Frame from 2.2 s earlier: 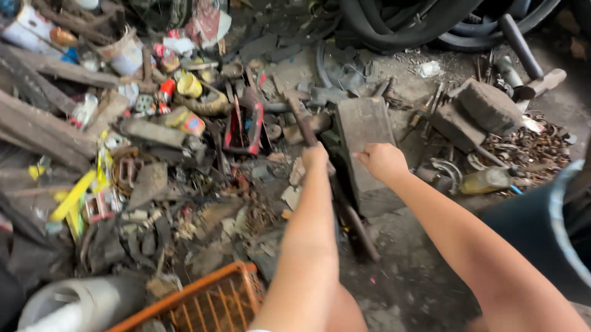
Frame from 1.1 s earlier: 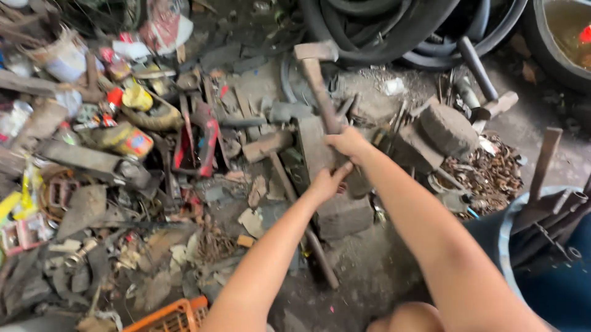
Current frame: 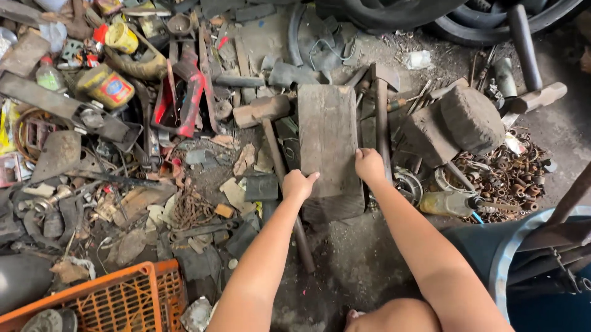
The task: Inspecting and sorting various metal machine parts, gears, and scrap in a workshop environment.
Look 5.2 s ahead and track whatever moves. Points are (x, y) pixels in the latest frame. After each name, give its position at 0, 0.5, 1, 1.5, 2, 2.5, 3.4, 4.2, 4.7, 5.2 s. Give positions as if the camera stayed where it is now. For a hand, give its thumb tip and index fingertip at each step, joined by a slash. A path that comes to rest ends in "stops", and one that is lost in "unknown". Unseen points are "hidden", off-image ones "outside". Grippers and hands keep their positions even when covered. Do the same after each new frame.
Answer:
long-handled sledgehammer: (279, 164) (279, 164) (279, 164) (279, 164) (279, 164) (279, 164) (279, 164) (279, 164) (279, 164) (289, 224)
large rectangular wooden block: (331, 152) (335, 183) (331, 205) (342, 230) stops
short rusty metal shaft tool: (358, 101) (358, 101) (341, 115) (335, 95) (309, 130) (370, 288) outside hidden hidden hidden
left hand: (319, 175)/(302, 181) (331, 190)/(317, 204) (313, 154)/(298, 138) (311, 159)/(297, 142) (312, 164)/(290, 138) (337, 193)/(341, 180) outside outside/(433, 300) (256, 258)/(245, 237) (270, 210)/(264, 203)
right hand: (356, 149)/(358, 147) (355, 148)/(364, 161) (340, 129)/(345, 133) (344, 120)/(346, 122) (322, 153)/(326, 156) (352, 208)/(359, 219) outside outside (295, 246)/(314, 251) (293, 259)/(295, 252)

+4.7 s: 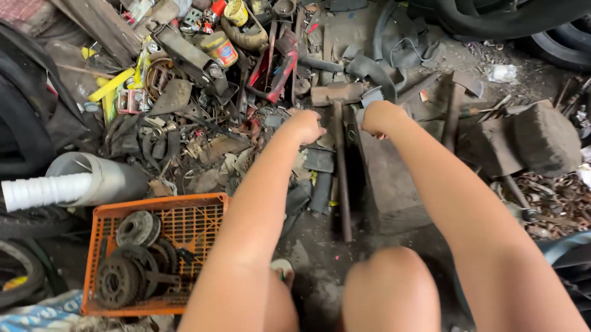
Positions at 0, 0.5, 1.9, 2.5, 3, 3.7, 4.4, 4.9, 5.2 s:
long-handled sledgehammer: (342, 155) (346, 144) (390, 46) (364, 95) stops
bunch of rusty chain: (260, 139) (260, 139) (260, 139) (260, 139) (260, 139) (267, 147) (298, 107) (316, 107) (325, 117)
flat dark grey square piece: (319, 160) (319, 160) (319, 160) (319, 160) (315, 126) (305, 135) stops
left hand: (324, 132)/(317, 117) (334, 122)/(330, 119) (389, 84)/(394, 81) (280, 105)/(279, 101) (249, 154)/(251, 149) (263, 156)/(256, 143) (295, 116)/(299, 117) (289, 129)/(283, 111) (271, 97)/(274, 104)
right hand: (360, 127)/(375, 134) (347, 170)/(350, 167) (414, 68)/(415, 63) (338, 118)/(341, 112) (312, 138)/(316, 125) (280, 150)/(281, 146) (311, 98)/(289, 103) (319, 86)/(302, 94) (330, 104)/(318, 105)

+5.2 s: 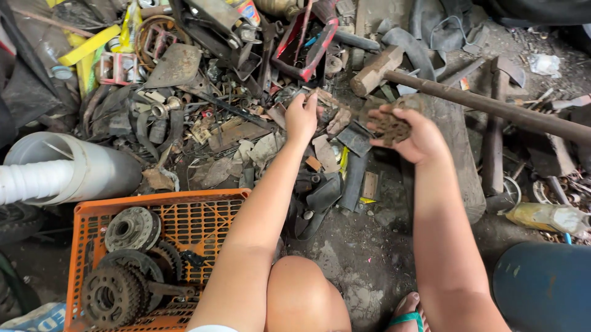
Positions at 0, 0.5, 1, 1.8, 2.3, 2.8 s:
bunch of rusty chain: (392, 126) (355, 146) (369, 130) (338, 118) (321, 117) (266, 146)
left hand: (315, 94)/(315, 103) (364, 93)/(367, 96) (367, 110)/(373, 114) (318, 104)/(349, 106) (302, 98)/(326, 99) (245, 131)/(259, 133)
right hand: (398, 110)/(381, 110) (375, 127)/(353, 135) (377, 128)/(363, 122) (339, 100)/(342, 111) (352, 95)/(335, 109) (272, 119)/(260, 132)

